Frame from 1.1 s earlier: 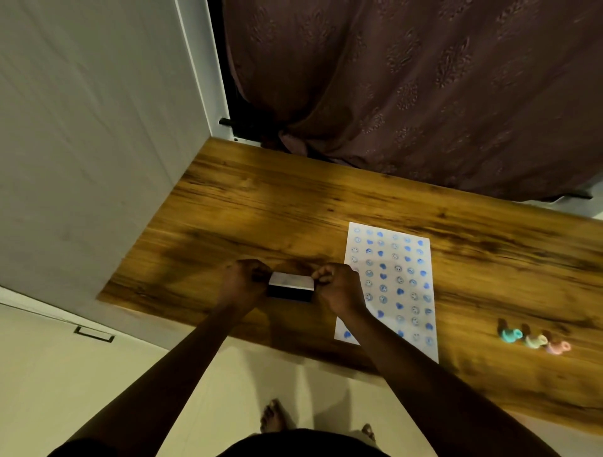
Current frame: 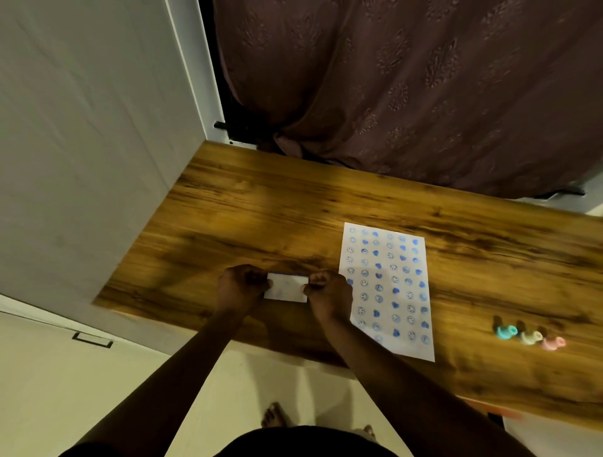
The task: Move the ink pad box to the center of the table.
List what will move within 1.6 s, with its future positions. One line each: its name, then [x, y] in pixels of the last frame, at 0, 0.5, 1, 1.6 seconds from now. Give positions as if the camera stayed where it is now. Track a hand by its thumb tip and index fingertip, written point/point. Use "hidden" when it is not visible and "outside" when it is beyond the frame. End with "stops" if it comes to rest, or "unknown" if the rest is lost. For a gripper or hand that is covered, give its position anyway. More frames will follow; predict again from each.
white ink pad box: [286, 287] [338, 265] [454, 273] [515, 299]
left hand: [271, 282]/[265, 276] [321, 263]/[315, 255] [435, 266]/[430, 257] [497, 294]/[492, 282]
right hand: [303, 284]/[308, 279] [357, 267]/[361, 259] [473, 276]/[483, 271] [538, 302]/[538, 296]

